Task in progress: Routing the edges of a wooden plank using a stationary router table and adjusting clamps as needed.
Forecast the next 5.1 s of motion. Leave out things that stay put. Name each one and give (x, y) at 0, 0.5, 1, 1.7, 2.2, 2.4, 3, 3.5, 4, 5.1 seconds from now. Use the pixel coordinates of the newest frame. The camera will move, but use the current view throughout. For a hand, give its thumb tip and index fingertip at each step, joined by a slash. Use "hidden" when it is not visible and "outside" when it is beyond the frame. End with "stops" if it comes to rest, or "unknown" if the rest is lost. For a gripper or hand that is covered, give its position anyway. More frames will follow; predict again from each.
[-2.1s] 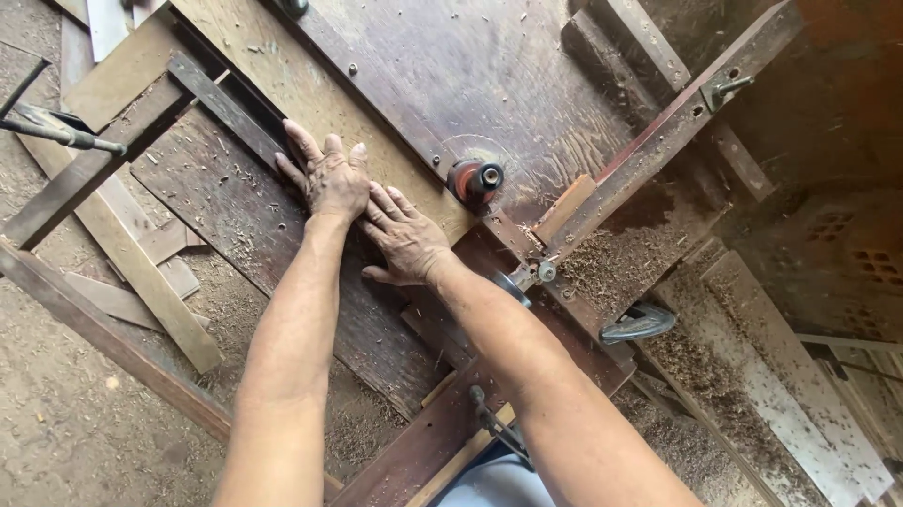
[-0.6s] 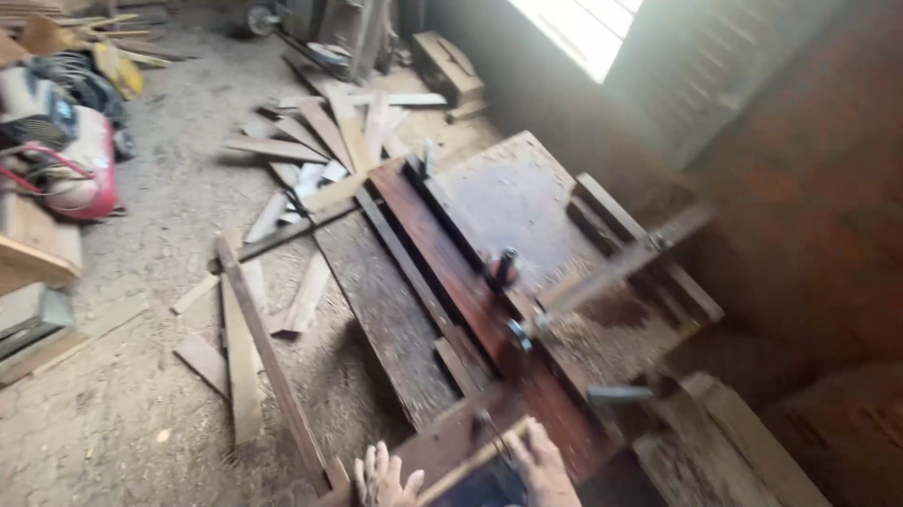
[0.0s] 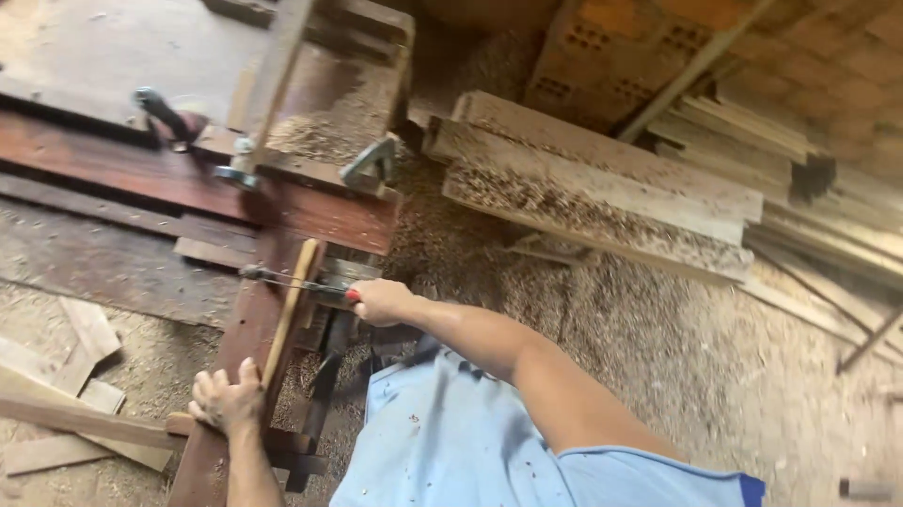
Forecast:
long pale plank with a knot: (593, 225) (593, 225) (587, 224) (591, 216) (593, 211) (581, 201) (616, 144) (626, 164) (439, 219) (266, 461)
reddish wooden sliding sled: (243, 369) (271, 334) (264, 366) stops
red-handled toggle clamp: (317, 289) (334, 292) stops
left hand: (251, 359)/(226, 373) (260, 385)/(246, 407) (343, 477)/(320, 499) (420, 351)/(397, 370) (429, 367)/(418, 384) (436, 372)/(424, 386) (430, 371)/(417, 383) (415, 424)/(405, 437) (446, 425)/(425, 402) outside
right hand: (359, 308)/(354, 301) (434, 304)/(427, 290) (596, 215)/(582, 186) (608, 191)/(612, 185) (604, 185)/(603, 169) (609, 170)/(607, 169) (596, 147)/(576, 146) (580, 112)/(547, 165) (436, 300)/(426, 327) (378, 312)/(360, 292)

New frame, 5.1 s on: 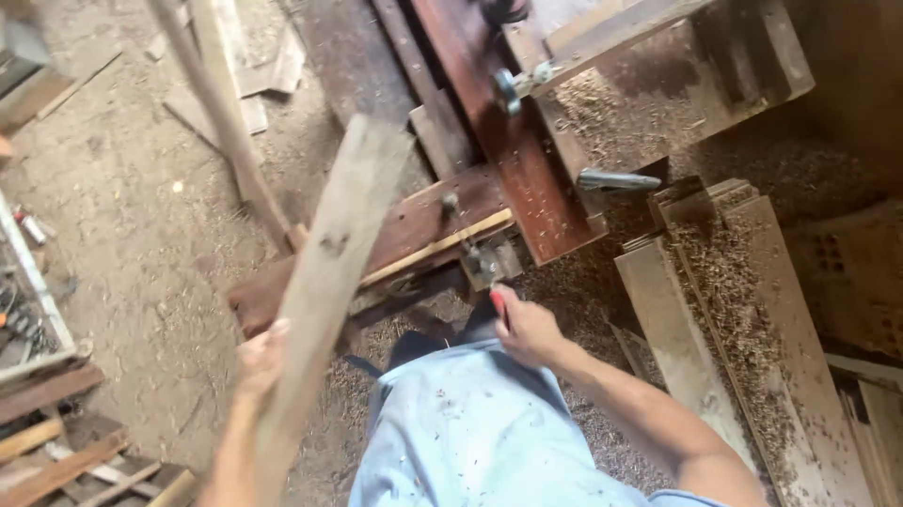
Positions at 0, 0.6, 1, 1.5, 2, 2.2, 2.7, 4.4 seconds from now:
long pale plank with a knot: (319, 299) (316, 264) (306, 269) (303, 274) (289, 274) (321, 273) (254, 297) hidden
left hand: (282, 326)/(285, 353) (366, 218)/(345, 240) (381, 221)/(351, 232) (392, 236)/(376, 224) (249, 288)/(224, 296) (166, 353)/(183, 369) (122, 370)/(151, 344) (70, 256)/(75, 246)
right hand: (500, 323)/(502, 291) (503, 317)/(507, 340) (500, 316)/(500, 327) (487, 303)/(490, 315) (480, 301)/(488, 299) (483, 299)/(491, 304) (490, 294)/(504, 305) (490, 314)/(507, 316)

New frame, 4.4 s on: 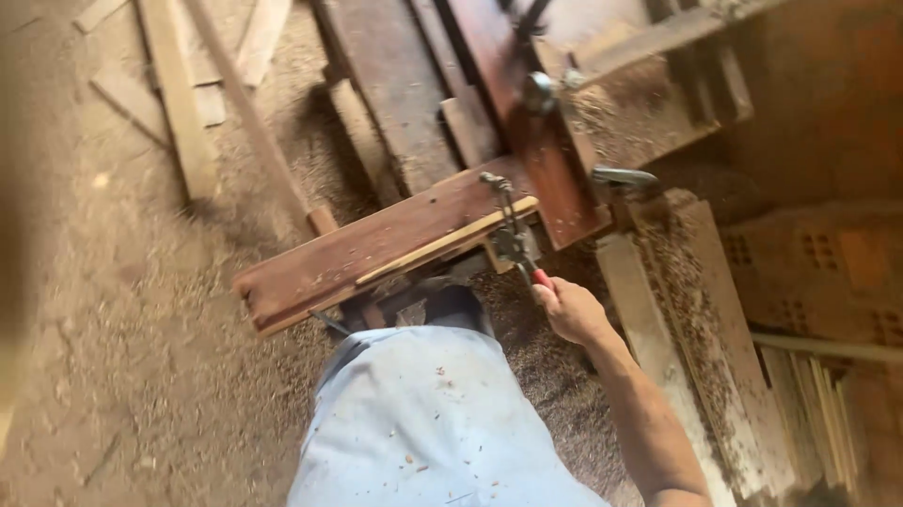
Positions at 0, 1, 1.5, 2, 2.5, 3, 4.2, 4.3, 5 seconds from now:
long pale plank with a knot: hidden (347, 256) (338, 259) (356, 238) (325, 152) (320, 100) (340, 67) (340, 67) (341, 57)
reddish wooden sliding sled: (388, 246) (388, 246) (388, 246) (409, 264) (374, 199) (366, 174) (356, 155) (355, 155) (349, 145)
red-handled toggle clamp: (516, 245) (520, 240) (511, 243) (515, 239) (484, 168) (464, 126) (457, 103) (457, 103) (453, 97)
left hand: (99, 220)/(105, 209) (453, 198)/(410, 208) (456, 192)/(420, 201) (444, 256)/(428, 218) (409, 185)/(396, 154) (390, 148)/(372, 118) (385, 129)/(371, 92) (384, 129)/(371, 91) (380, 122)/(367, 84)
right hand: (537, 286)/(545, 289) (537, 282)/(537, 277) (516, 288)/(526, 289) (501, 190)/(510, 156) (462, 118)/(471, 76) (443, 74)/(453, 35) (438, 58)/(446, 17) (438, 56)/(445, 16) (436, 48)/(443, 8)

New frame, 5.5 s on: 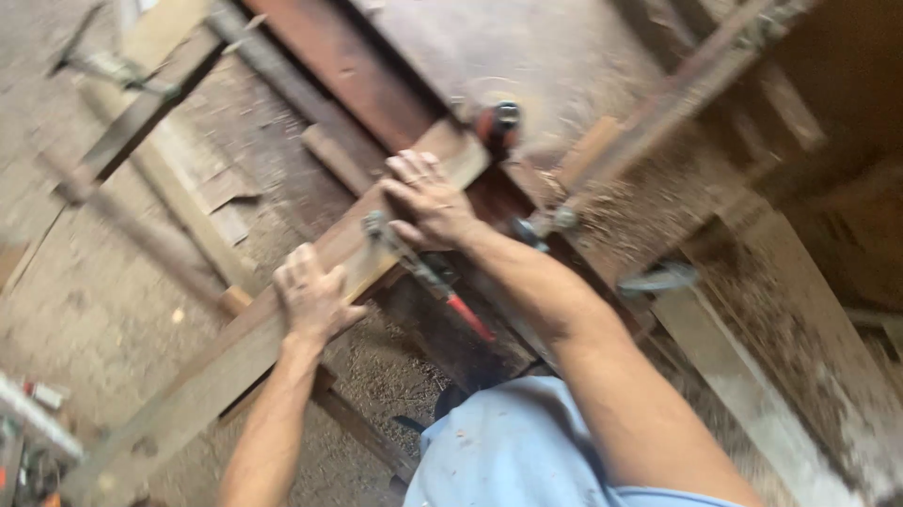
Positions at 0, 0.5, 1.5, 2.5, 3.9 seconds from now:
long pale plank with a knot: (268, 324) (268, 309) (202, 258) (259, 446) (465, 503)
reddish wooden sliding sled: (339, 303) (343, 295) (292, 233) (363, 287) (409, 394)
red-handled toggle clamp: (427, 277) (429, 255) (358, 185) (456, 283) hidden
left hand: (364, 314)/(338, 284) (358, 295)/(328, 261) (307, 228)/(273, 187) (252, 378)/(262, 404) outside
right hand: (395, 227)/(385, 182) (378, 210)/(365, 174) (370, 229)/(376, 231) (489, 345)/(478, 317) outside

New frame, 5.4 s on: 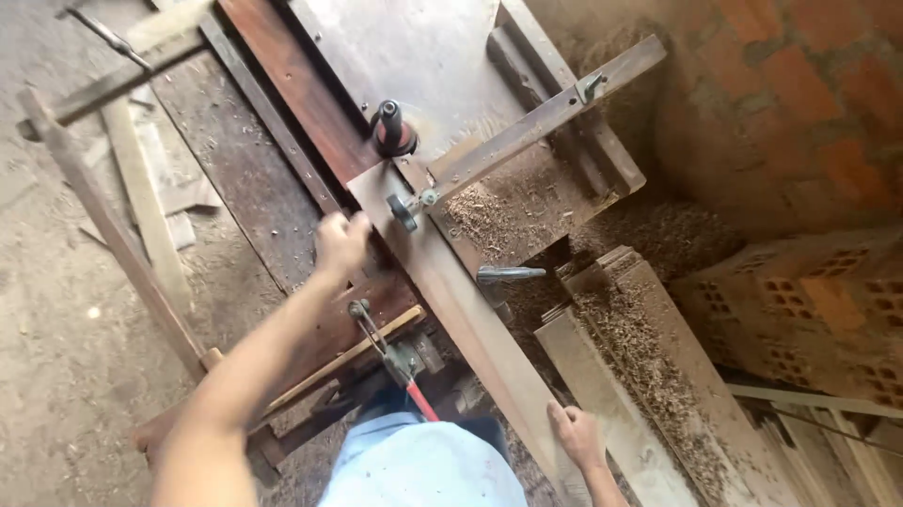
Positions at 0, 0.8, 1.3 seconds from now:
long pale plank with a knot: (473, 331) (468, 321) (463, 308)
left hand: (370, 218)/(359, 232) (378, 172)/(347, 188) (363, 155)/(334, 168)
right hand: (554, 406)/(568, 436) (564, 420)/(575, 450) (545, 395)/(553, 423)

